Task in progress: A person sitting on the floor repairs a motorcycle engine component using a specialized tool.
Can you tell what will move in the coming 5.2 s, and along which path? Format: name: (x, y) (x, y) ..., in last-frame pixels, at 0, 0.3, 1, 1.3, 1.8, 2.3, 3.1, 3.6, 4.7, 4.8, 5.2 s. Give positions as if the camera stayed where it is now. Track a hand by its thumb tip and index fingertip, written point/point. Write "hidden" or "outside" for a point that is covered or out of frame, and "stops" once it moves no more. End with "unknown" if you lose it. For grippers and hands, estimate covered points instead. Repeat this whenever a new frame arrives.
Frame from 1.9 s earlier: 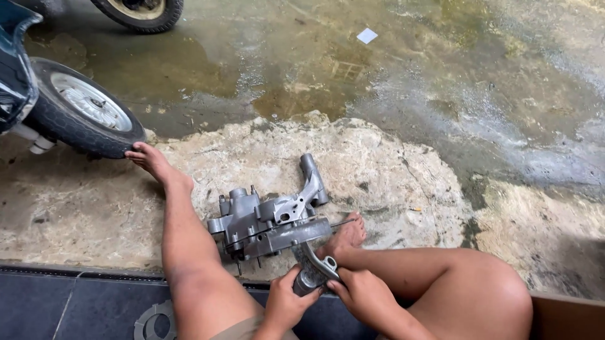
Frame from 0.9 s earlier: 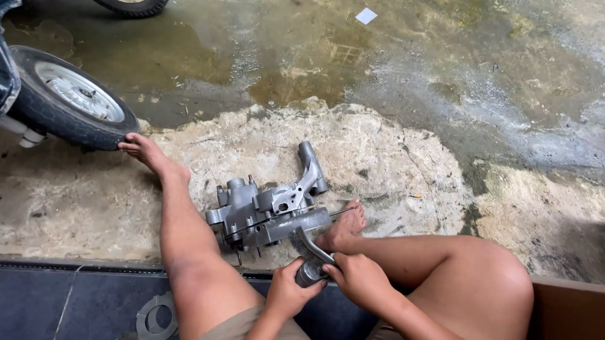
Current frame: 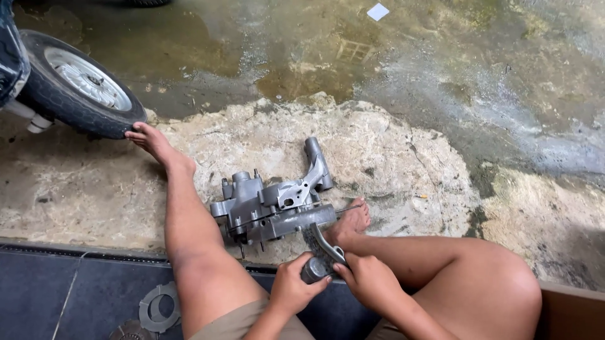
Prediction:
silver ribbed metal link arm: (320, 265) (318, 266) (318, 273) (321, 275) (321, 267) (309, 251) (294, 218) stops
wire brush with red and gray handle: (338, 260) (337, 260) (333, 260) (333, 259) (336, 262) (340, 270) (337, 263) (339, 256) (326, 225) (325, 246) (317, 255)
left hand: (327, 280)/(318, 262) (325, 280)/(318, 260) (331, 289)/(321, 273) (333, 295)/(324, 274) (330, 278)/(313, 266) (310, 267)/(296, 246) (304, 236)/(282, 231) (308, 236)/(282, 231) (313, 240)/(285, 205) (314, 237)/(285, 203) (312, 249)/(282, 204)
right hand: (339, 269)/(350, 275) (340, 271)/(349, 276) (333, 270)/(346, 276) (333, 267)/(344, 274) (338, 274)/(342, 268) (340, 282)/(347, 286) (336, 272)/(329, 269) (340, 269)/(334, 258) (324, 218)/(318, 222) (322, 239)/(317, 248) (314, 245)/(309, 257)

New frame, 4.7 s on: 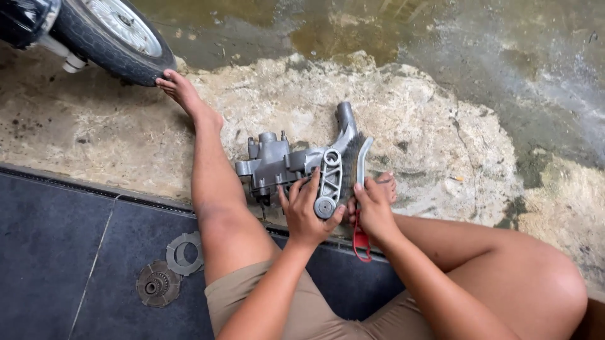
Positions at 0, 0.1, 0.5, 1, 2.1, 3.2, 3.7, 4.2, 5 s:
wire brush with red and gray handle: (360, 192) (357, 213) (347, 220) (351, 183) (352, 193) (356, 196) (358, 186) (354, 198) (354, 192)
left hand: (345, 205)/(319, 167) (347, 203)/(320, 165) (343, 214)/(316, 165) (335, 213)/(312, 163) (341, 208)/(317, 161) (342, 210)/(320, 164) (341, 207)/(319, 163) stops
right hand: (359, 184)/(352, 188) (354, 206)/(348, 213) (345, 210)/(339, 222) (347, 177)/(341, 185) (349, 187)/(344, 199) (354, 191)/(348, 199) (355, 179)/(349, 190) (350, 192)/(344, 202) (350, 186)/(342, 191)

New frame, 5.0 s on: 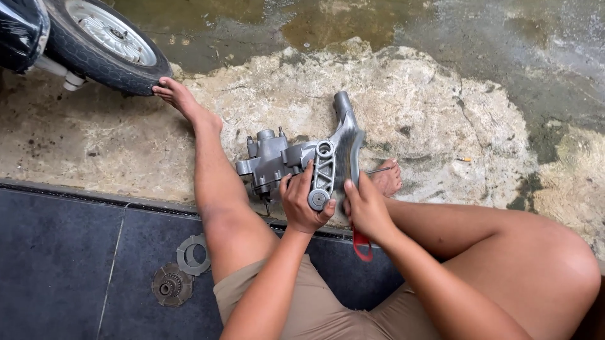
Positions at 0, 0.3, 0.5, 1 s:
right hand: (350, 180)/(343, 186) (349, 185)/(348, 197) (350, 186)/(346, 196) (348, 178)/(345, 189)

